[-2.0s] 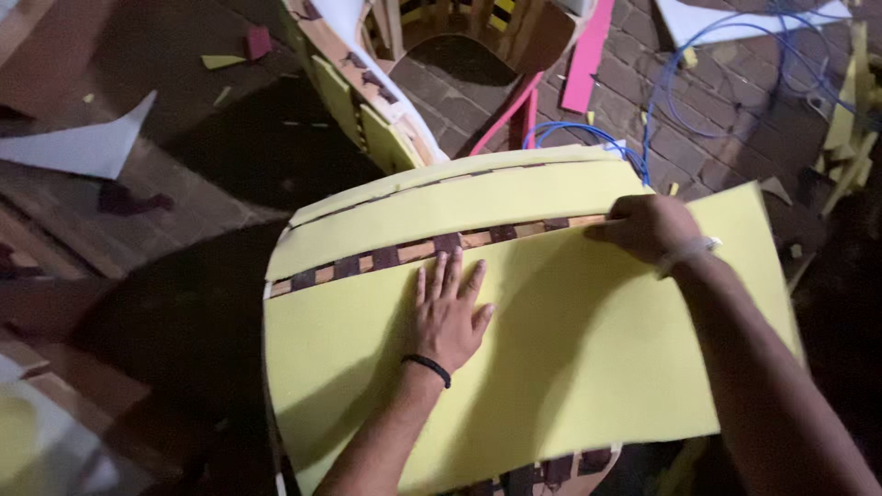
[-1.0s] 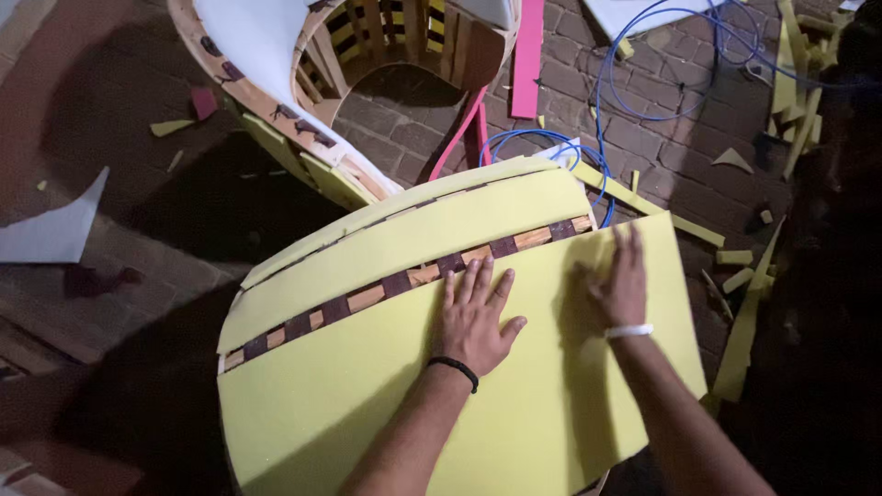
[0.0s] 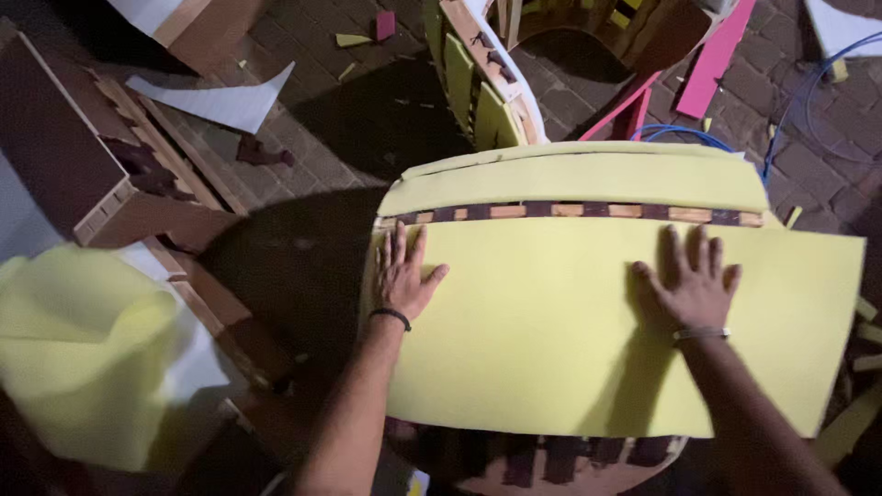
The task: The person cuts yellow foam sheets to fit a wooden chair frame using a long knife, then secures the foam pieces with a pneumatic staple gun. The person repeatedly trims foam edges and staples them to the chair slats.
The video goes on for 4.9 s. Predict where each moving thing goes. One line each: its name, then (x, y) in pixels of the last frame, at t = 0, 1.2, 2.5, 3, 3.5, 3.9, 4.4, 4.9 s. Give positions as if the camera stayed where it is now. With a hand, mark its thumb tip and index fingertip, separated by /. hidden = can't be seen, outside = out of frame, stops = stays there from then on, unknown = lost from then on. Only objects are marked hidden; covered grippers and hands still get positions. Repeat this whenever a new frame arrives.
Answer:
large yellow foam sheet: (599, 328) (599, 328) (599, 350) (551, 391) (538, 390) (530, 395) (528, 373) (516, 324)
long knife: hidden hidden (770, 421) (700, 362) (676, 370) (662, 395) (701, 415) (610, 288)
left hand: (447, 265)/(419, 223) (713, 485)/(730, 434) (683, 389)/(686, 362) (668, 337)/(667, 287) (668, 335)/(667, 286) (663, 330)/(664, 283) (658, 332)/(650, 284) (481, 345)/(446, 309)
right hand: (638, 271)/(673, 229) outside outside (684, 440)/(700, 403) (669, 452)/(680, 416) (658, 477)/(668, 443) outside (639, 380)/(637, 366)

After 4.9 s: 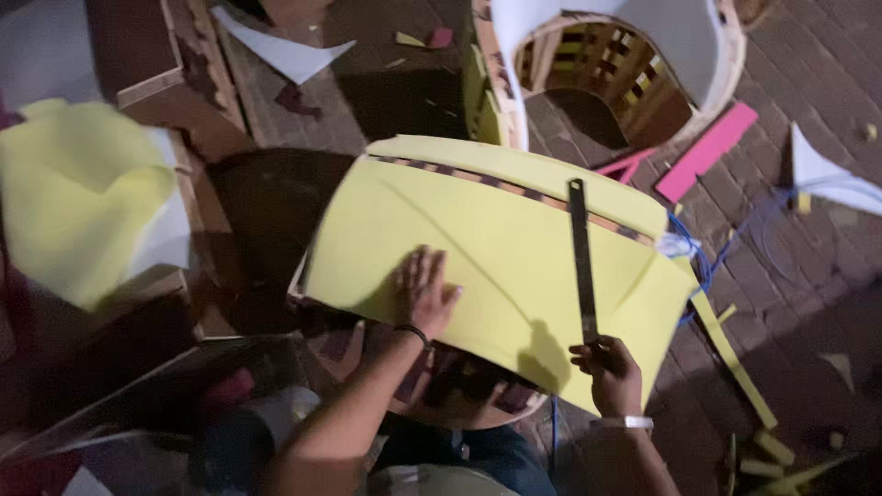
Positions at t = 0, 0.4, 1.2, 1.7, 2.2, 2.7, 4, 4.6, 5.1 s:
large yellow foam sheet: (496, 276) (523, 286) (486, 254) (499, 266) (486, 281) (453, 265) (443, 270) (449, 279) (433, 302)
long knife: (583, 269) (456, 216) (423, 216) (428, 215) (430, 216) (433, 212) (542, 232) (571, 254) (679, 294)
left hand: (459, 289)/(439, 250) (384, 246)/(347, 229) (371, 226)/(355, 209) (375, 237)/(350, 216) (354, 248)/(331, 234) (409, 305)/(423, 253) (388, 300)/(400, 263) (385, 306)/(407, 270) (372, 329)/(395, 290)
right hand: (585, 352)/(587, 341) (516, 275)/(505, 269) (481, 224)/(475, 222) (491, 223)/(475, 214) (504, 232)/(485, 225) (505, 230)/(489, 223) (604, 249)/(593, 240) (643, 278)/(636, 274) (658, 339)/(663, 330)

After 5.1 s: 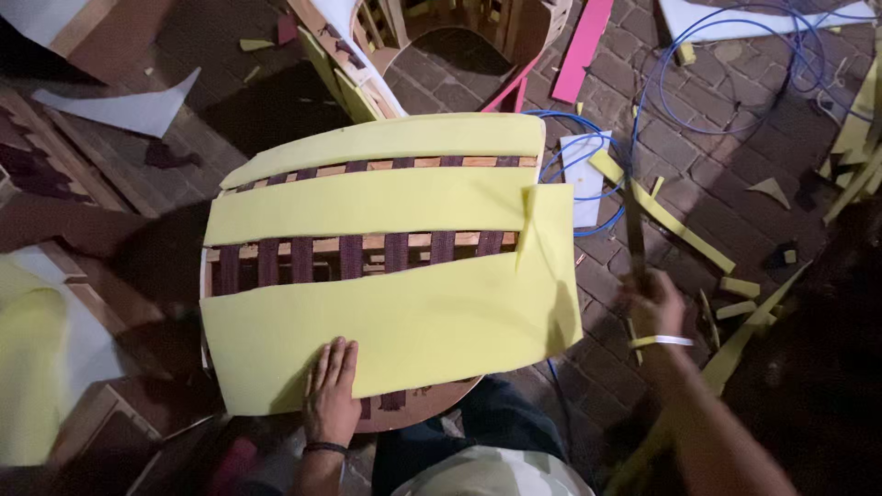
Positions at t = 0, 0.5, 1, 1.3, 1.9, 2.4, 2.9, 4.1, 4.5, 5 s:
large yellow foam sheet: (400, 331) (408, 329) (540, 307) (731, 325) outside stops
long knife: (635, 234) (598, 247) (801, 390) outside outside outside hidden hidden hidden hidden
left hand: (342, 387)/(352, 340) (325, 396)/(343, 355) (503, 367)/(549, 357) (879, 473)/outside outside outside outside outside outside outside
right hand: (629, 286)/(632, 275) (581, 297)/(574, 290) (721, 427)/(731, 424) outside outside outside outside outside outside outside

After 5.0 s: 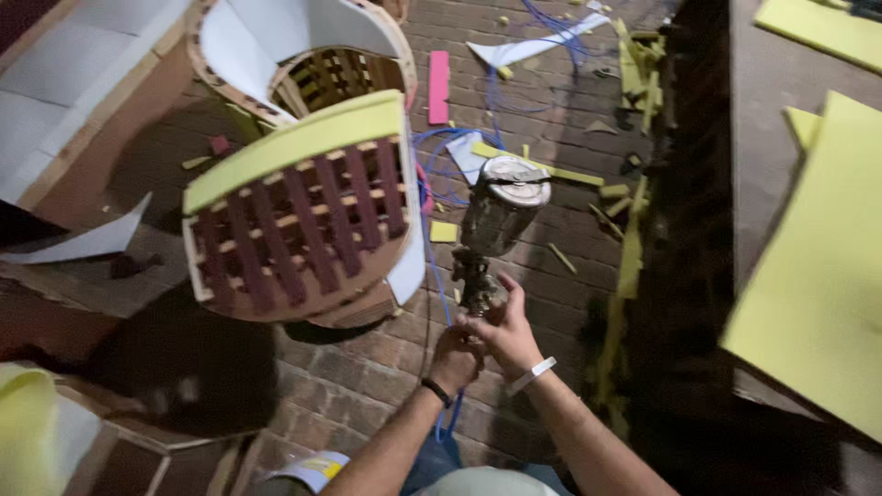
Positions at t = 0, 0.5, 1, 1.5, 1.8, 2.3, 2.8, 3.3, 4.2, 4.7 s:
metal spray gun with blue hose: (496, 227) (494, 167) (498, 162) (508, 164) (518, 171) (507, 180) (498, 168) (475, 164) (426, 148) (405, 156)
left hand: (484, 350)/(485, 353) (456, 363)/(459, 354) (430, 355)/(427, 348) (429, 351)/(425, 347) (424, 351)/(421, 344) (427, 345)/(421, 341) (417, 342)/(413, 338) (410, 341)/(409, 338) (409, 332)/(407, 328) (407, 334)/(404, 331)
right hand: (469, 324)/(494, 276) (478, 254)/(490, 215) (494, 224)/(501, 203) (503, 236)/(508, 207) (509, 245)/(511, 217) (509, 253)/(512, 227) (503, 248)/(500, 219) (490, 241)/(491, 214) (460, 230)/(450, 197) (451, 230)/(438, 199)

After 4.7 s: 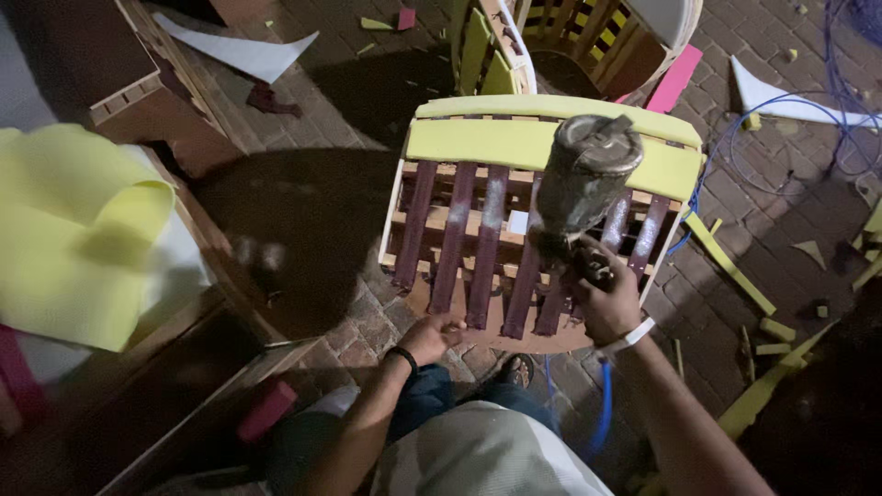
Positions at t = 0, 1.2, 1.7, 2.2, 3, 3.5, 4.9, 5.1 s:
large yellow foam sheet: hidden hidden hidden outside outside outside (546, 329) (486, 297)
metal spray gun with blue hose: (583, 189) (649, 239) (855, 402) outside outside outside hidden hidden
left hand: (464, 336)/(461, 327) (468, 342)/(468, 337) (505, 362)/(503, 355) (560, 416)/(561, 409) outside/(751, 493) outside (423, 300)/(445, 303) (391, 269)/(386, 250)
right hand: (576, 281)/(580, 240) (598, 322)/(613, 288) (723, 433)/(766, 422) outside outside outside (674, 269)/(685, 247) (622, 253)/(644, 241)

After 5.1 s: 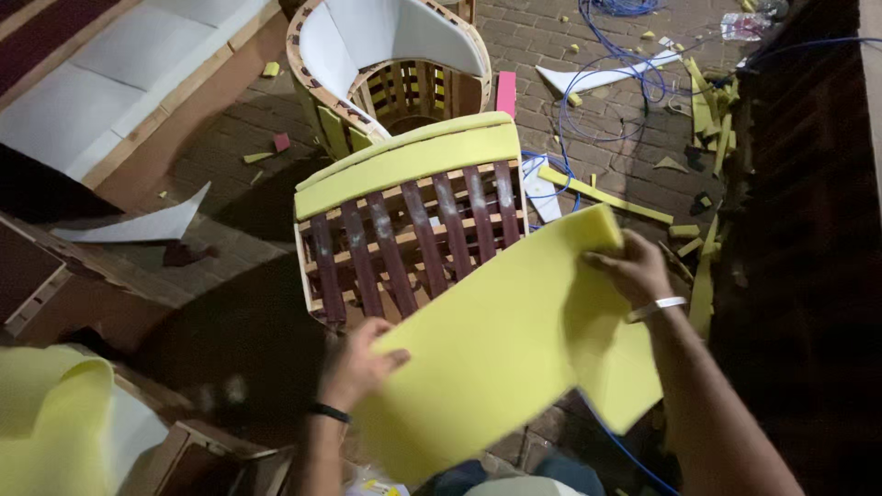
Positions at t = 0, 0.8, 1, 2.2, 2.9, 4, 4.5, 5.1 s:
large yellow foam sheet: (496, 344) (467, 272) (458, 265) (440, 218) (417, 217) (495, 222) (484, 214) (484, 214)
left hand: (409, 355)/(396, 340) (423, 243)/(412, 238) (422, 243)/(410, 239) (366, 226)/(347, 220) (353, 240)/(325, 231) (453, 256)/(426, 223) (497, 258)/(488, 223) (391, 256)/(361, 231)
right hand: (591, 258)/(601, 242) (553, 215)/(562, 203) (550, 218)/(559, 208) (458, 227)/(469, 198) (461, 222)/(471, 196) (563, 226)/(590, 203) (540, 224)/(570, 197) (559, 219)/(587, 199)

